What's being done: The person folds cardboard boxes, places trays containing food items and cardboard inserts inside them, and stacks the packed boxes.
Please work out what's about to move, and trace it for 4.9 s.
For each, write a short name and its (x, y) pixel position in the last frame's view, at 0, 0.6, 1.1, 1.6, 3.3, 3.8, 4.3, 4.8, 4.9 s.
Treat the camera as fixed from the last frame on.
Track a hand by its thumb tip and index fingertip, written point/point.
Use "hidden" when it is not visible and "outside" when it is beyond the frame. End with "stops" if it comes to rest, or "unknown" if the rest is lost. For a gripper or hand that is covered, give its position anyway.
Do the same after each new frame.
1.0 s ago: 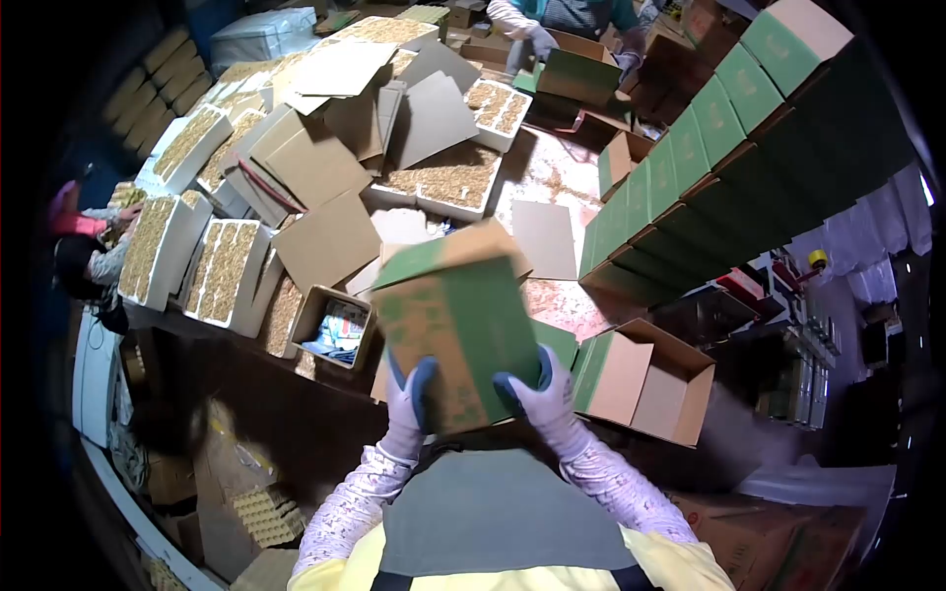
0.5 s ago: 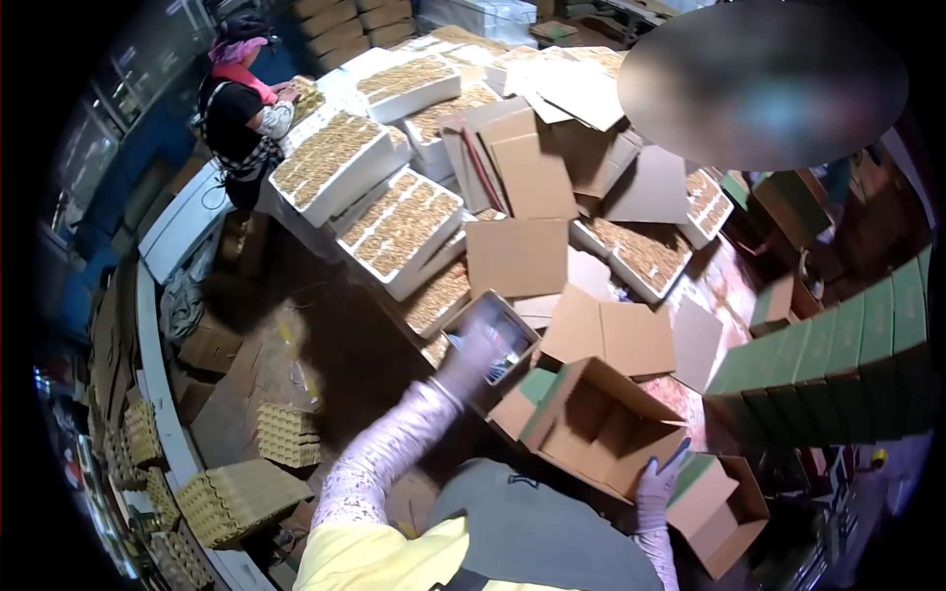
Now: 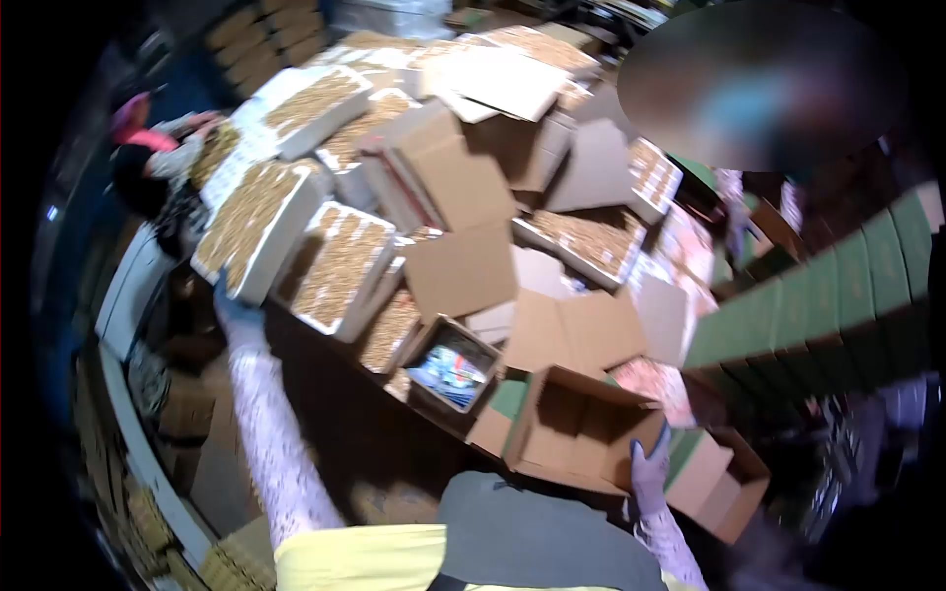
green and brown cardboard box: (584, 430) (579, 436) (579, 436) (579, 436) (627, 426) (724, 490) (729, 483) stops
white foam tray of food: (256, 226) (588, 419) (575, 427) (575, 427) hidden hidden hidden hidden hidden
brown cardboard insert sheet: (603, 329) (603, 329) (607, 331) (598, 330) (635, 440) (741, 510) stops
green and brown cardboard box: (500, 414) (500, 414) (500, 414) (500, 414) (500, 414) (500, 414) (571, 430) (589, 445) (600, 458)
left hand: (223, 270)/(236, 262) (554, 453)/(565, 426) (549, 438)/(535, 435) (470, 366)/(451, 349) (579, 413)/(585, 408) (709, 480)/(697, 461) (557, 488)/(584, 447) (537, 456)/(545, 441) (561, 453)/(560, 438)
right hand: (635, 444)/(667, 422) (644, 432)/(643, 416) (657, 374)/(652, 363) (635, 362)/(634, 357) (736, 473)/(733, 466) (735, 521)/(731, 518) (664, 521)/(655, 514) (679, 500)/(652, 497) (698, 467)/(683, 477)

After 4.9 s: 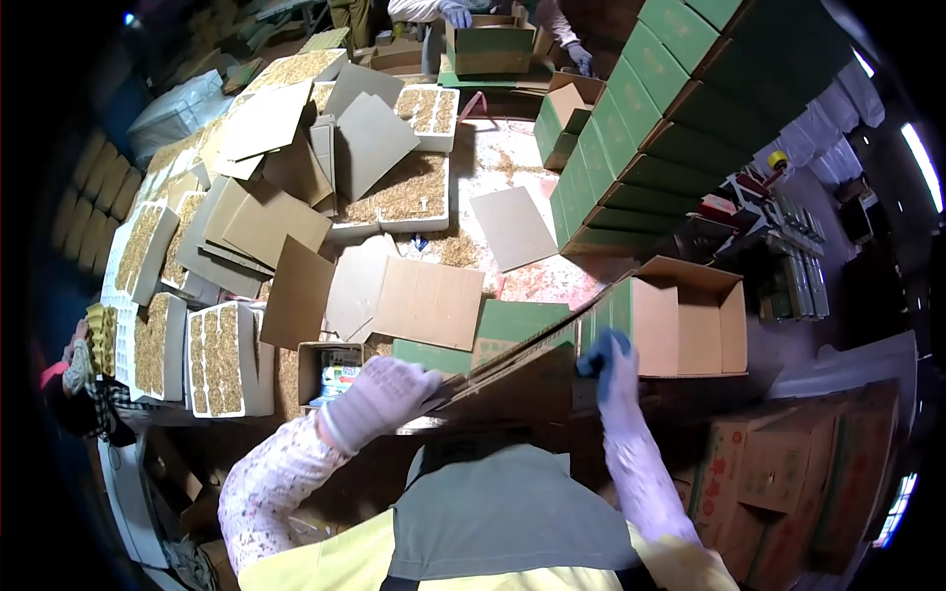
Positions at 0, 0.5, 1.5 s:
green and brown cardboard box: (503, 377) (508, 369) (458, 356)
left hand: (437, 395)/(427, 383) (490, 364)/(501, 354) (438, 374)/(406, 340)
right hand: (600, 329)/(594, 346) (549, 381)/(540, 371) (516, 389)/(521, 354)

